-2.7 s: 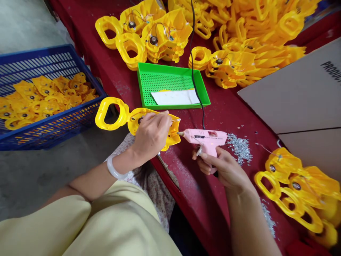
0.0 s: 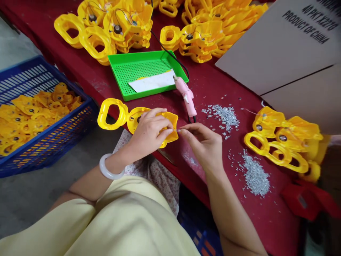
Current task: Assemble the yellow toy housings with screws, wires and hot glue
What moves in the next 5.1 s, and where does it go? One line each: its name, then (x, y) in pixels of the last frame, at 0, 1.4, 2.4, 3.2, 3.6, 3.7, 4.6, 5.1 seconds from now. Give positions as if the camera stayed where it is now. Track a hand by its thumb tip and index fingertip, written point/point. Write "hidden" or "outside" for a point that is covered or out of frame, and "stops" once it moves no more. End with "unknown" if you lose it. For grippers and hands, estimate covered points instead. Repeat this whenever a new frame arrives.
left hand: (171, 128)/(171, 133) (169, 126)/(170, 130) (170, 126)/(169, 131) (170, 134)/(175, 132) (168, 130)/(173, 123) (166, 130)/(173, 119) (159, 117)/(163, 110) (133, 133)/(135, 109)
right hand: (182, 131)/(182, 129) (178, 128)/(178, 131) (177, 128)/(179, 132) (178, 128)/(174, 123) (177, 127)/(174, 124) (177, 127)/(174, 124) (175, 128)/(173, 124) (174, 129)/(173, 125)

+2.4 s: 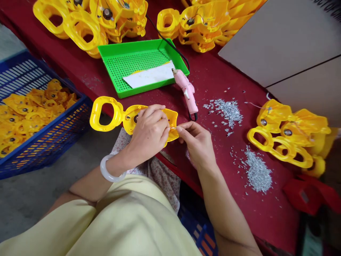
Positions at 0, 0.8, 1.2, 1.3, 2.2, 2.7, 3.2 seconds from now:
yellow toy housing: (134, 119) (135, 117) (134, 119) (135, 117) (136, 118) (135, 122) (80, 56)
left hand: (169, 125)/(168, 130) (169, 134)/(174, 131) (166, 129)/(172, 122) (165, 129)/(172, 118) (157, 115)/(161, 108) (129, 133)/(130, 107) (73, 79)/(57, 47)
right hand: (176, 128)/(178, 131) (177, 127)/(173, 121) (176, 126)/(174, 122) (176, 126)/(173, 122) (174, 127)/(172, 122) (174, 128)/(172, 123) (188, 139)/(186, 134)

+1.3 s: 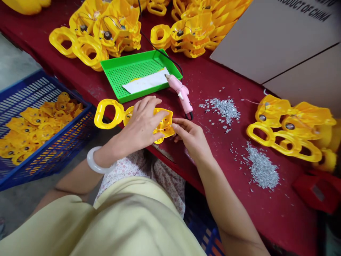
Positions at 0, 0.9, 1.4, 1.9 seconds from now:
yellow toy housing: (134, 119) (135, 120) (135, 124) (87, 71)
left hand: (162, 129)/(167, 118) (154, 117)/(158, 110) (130, 134)/(129, 111) (81, 90)/(69, 66)
right hand: (171, 125)/(170, 122) (170, 126)/(169, 122) (169, 127)/(169, 123) (184, 137)/(183, 133)

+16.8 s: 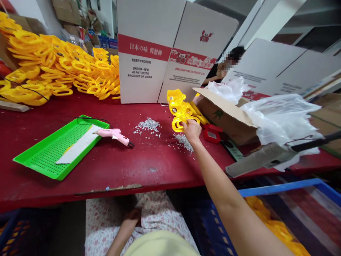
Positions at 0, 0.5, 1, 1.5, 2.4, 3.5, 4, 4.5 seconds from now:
yellow toy housing: (181, 112) (152, 170) (144, 162) (146, 164) (147, 171) (145, 173) stops
left hand: (143, 213)/(145, 216) (153, 243)/(158, 232) (189, 209)/(190, 210) (183, 192)/(183, 193) (148, 176)/(149, 178) (141, 172)/(142, 172) (143, 179)/(144, 179) (142, 180)/(144, 181)
right hand: (183, 123)/(184, 123) (174, 167)/(172, 166) (168, 157)/(165, 153) (169, 161)/(164, 158) (169, 168)/(165, 164) (149, 174)/(148, 171) (150, 174)/(150, 173) (148, 175)/(149, 175)

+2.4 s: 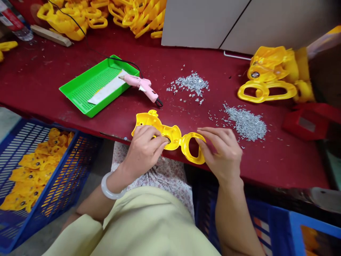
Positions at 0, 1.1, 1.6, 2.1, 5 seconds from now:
left hand: (166, 140)/(166, 142) (159, 134)/(160, 134) (159, 141)/(160, 142) (158, 142)/(160, 143) unknown
right hand: (197, 141)/(194, 134) (168, 139)/(168, 135) (169, 139)/(169, 138) (167, 139)/(167, 139) (179, 143)/(174, 137)

